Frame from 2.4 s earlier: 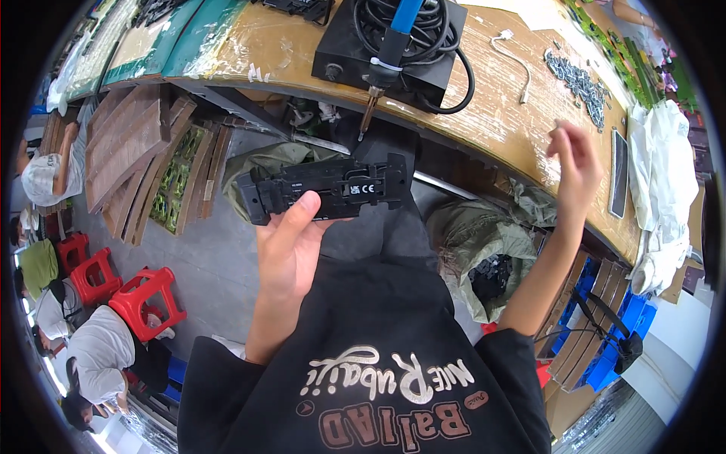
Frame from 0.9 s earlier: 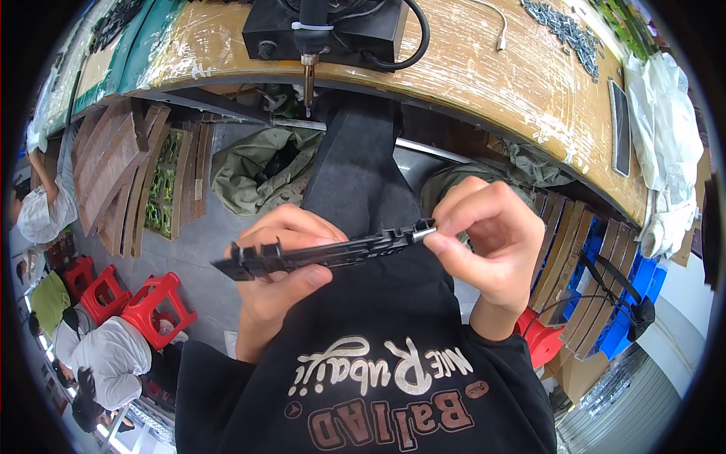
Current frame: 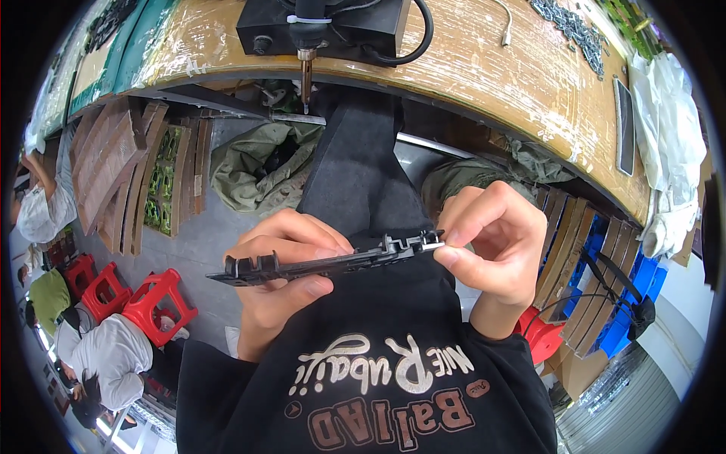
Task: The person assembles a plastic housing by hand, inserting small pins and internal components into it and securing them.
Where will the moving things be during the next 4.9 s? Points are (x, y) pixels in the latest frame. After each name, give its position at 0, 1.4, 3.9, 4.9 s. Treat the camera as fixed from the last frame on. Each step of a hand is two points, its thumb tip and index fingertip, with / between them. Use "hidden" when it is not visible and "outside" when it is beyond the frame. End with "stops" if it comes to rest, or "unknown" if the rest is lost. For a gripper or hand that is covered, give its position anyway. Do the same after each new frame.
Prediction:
black plastic chassis housing: (329, 263) (323, 185) (323, 176) hidden
small silver metal pin: (432, 246) (313, 114) (314, 105) hidden
left hand: (333, 289)/(323, 255) (331, 145)/(322, 134) (332, 138)/(324, 125) (296, 166)/(313, 163)
right hand: (436, 260)/(458, 244) (343, 209)/(351, 176) (345, 197)/(353, 166) (485, 208)/(480, 209)

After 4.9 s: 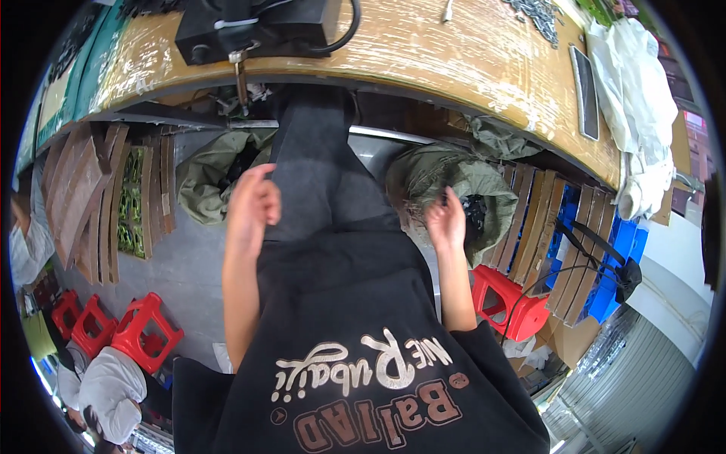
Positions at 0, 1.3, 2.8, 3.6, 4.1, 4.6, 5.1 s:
black plastic chassis housing: hidden outside (200, 215) (241, 256) (242, 267) (242, 273) (308, 271)
small silver metal pin: hidden hidden hidden (342, 230) (345, 233) (340, 228) (362, 196)
left hand: (254, 173)/(271, 168) outside (160, 222)/(223, 166) (242, 255)/(229, 201) (242, 274)/(223, 217) (243, 287)/(230, 239) (301, 211)/(319, 177)
right hand: (450, 194)/(445, 195) (510, 30)/(515, 26) (532, 54)/(529, 51) (352, 241)/(358, 225) (346, 246)/(363, 230) (344, 245)/(360, 225) (364, 180)/(345, 177)

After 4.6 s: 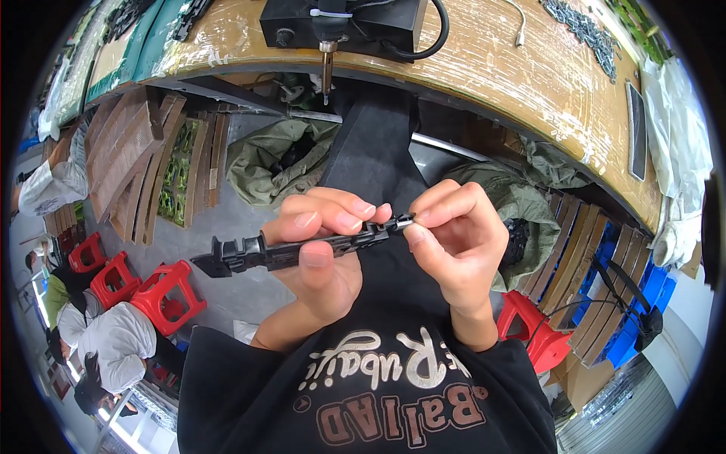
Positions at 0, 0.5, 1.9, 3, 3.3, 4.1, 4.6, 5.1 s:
black plastic chassis housing: (306, 249) (364, 260) (340, 168) (339, 169) (340, 172) hidden hidden hidden
black plastic chassis housing: hidden hidden hidden hidden hidden (205, 6) (204, 2) (179, 73)
small silver metal pin: (405, 222) (428, 195) (335, 99) (330, 101) (330, 100) hidden hidden hidden
left hand: (304, 262)/(299, 213) (368, 200)/(387, 171) (349, 146)/(340, 121) (347, 145)/(338, 118) (349, 147)/(339, 118) (212, 120)/(213, 113) (207, 14)/(184, 10) (159, 85)/(171, 68)
right hand: (405, 239)/(425, 222) (433, 181)/(416, 174) (360, 184)/(367, 161) (361, 184)/(366, 159) (363, 189)/(369, 160) (513, 253)/(507, 255) (598, 176)/(611, 172) (572, 39)/(580, 37)

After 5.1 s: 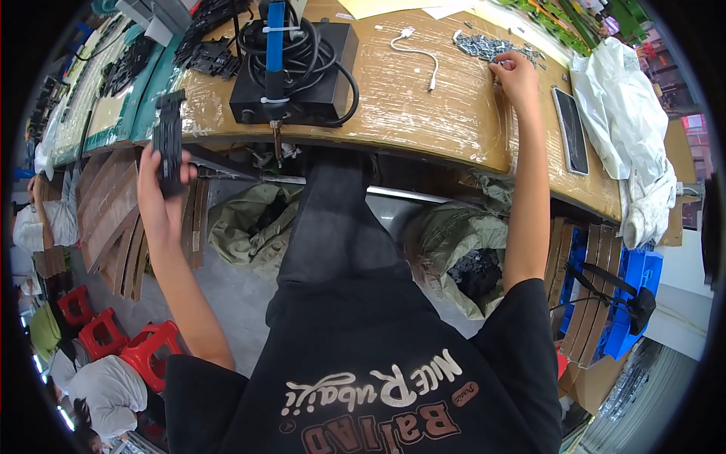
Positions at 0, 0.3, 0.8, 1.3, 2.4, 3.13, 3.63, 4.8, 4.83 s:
black plastic chassis housing: (169, 143) (212, 220) (321, 249) (338, 244) (305, 230) (298, 256) (298, 267) (300, 229) (300, 229)
small silver metal pin: hidden hidden hidden hidden (419, 163) (376, 234) (374, 239) (282, 174) (283, 173)
left hand: (154, 152)/(162, 138) (208, 235)/(214, 212) (319, 270)/(315, 249) (340, 263)/(331, 248) (325, 243)/(317, 218) (337, 268)/(302, 252) (341, 280)/(304, 262) (288, 208)/(286, 194) (289, 205)/(286, 193)
right hand: (491, 66)/(500, 61) (494, 65)/(502, 66) (503, 78)/(508, 77) (505, 77)/(511, 80) (423, 167)/(432, 163) (368, 245)/(391, 232) (367, 248)/(390, 235) (319, 245)/(321, 225) (316, 250)/(318, 230)

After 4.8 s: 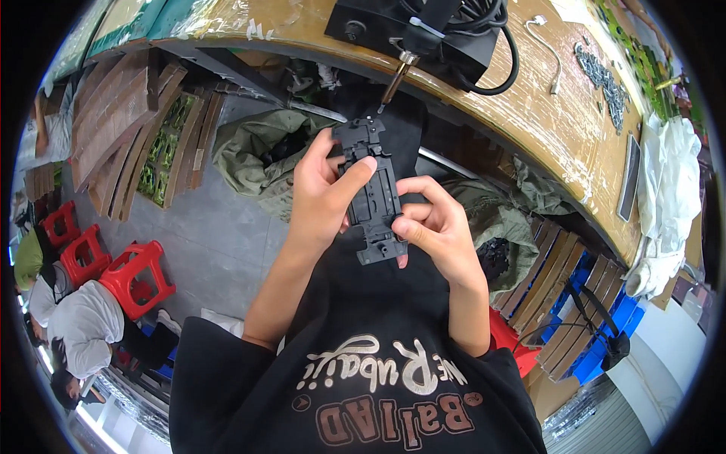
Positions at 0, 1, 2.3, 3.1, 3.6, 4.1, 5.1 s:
black plastic chassis housing: hidden hidden hidden outside outside (212, 23) (434, 228)
left hand: (369, 160)/(364, 141) (376, 156)/(367, 129) (375, 154)/(366, 130) outside outside outside (442, 241)/(429, 216)
right hand: (392, 224)/(394, 197) (388, 215)/(394, 185) (389, 216)/(395, 187) (502, 268)/(499, 272) (604, 167)/(610, 161) (590, 104)/(594, 110) (490, 233)/(496, 222)

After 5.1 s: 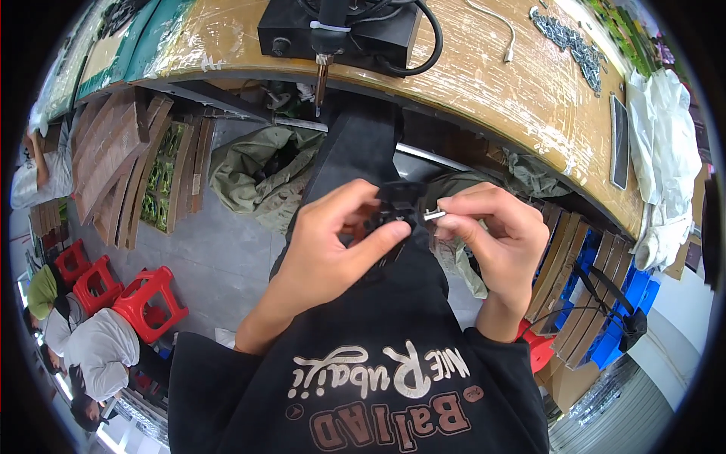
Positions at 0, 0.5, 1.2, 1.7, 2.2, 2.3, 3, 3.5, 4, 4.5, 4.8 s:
black plastic chassis housing: (388, 218) (389, 244) (409, 236) (398, 245) (336, 211) (331, 199) (327, 183) (324, 176) (325, 174) (324, 178) (325, 180)
small silver metal pin: (434, 215) (417, 237) (420, 235) (421, 236) (340, 145) (328, 131) (327, 112) (321, 109) (322, 105) (323, 111) (324, 113)
left hand: (397, 230)/(383, 207) (414, 259)/(399, 242) (409, 258)/(397, 238) (399, 258)/(399, 224) (346, 185)/(349, 165) (338, 172)/(336, 153) (334, 154)/(330, 137) (331, 149)/(327, 132) (332, 147)/(329, 130) (333, 152)/(328, 135) (337, 156)/(331, 139)
right hand: (447, 215)/(450, 202) (433, 241)/(443, 231) (438, 235)/(448, 231) (430, 235)/(431, 221) (368, 181)/(366, 159) (358, 200)/(357, 175) (348, 203)/(354, 171) (341, 208)/(349, 166) (340, 205)/(350, 162) (342, 209)/(349, 168) (344, 210)/(351, 175)

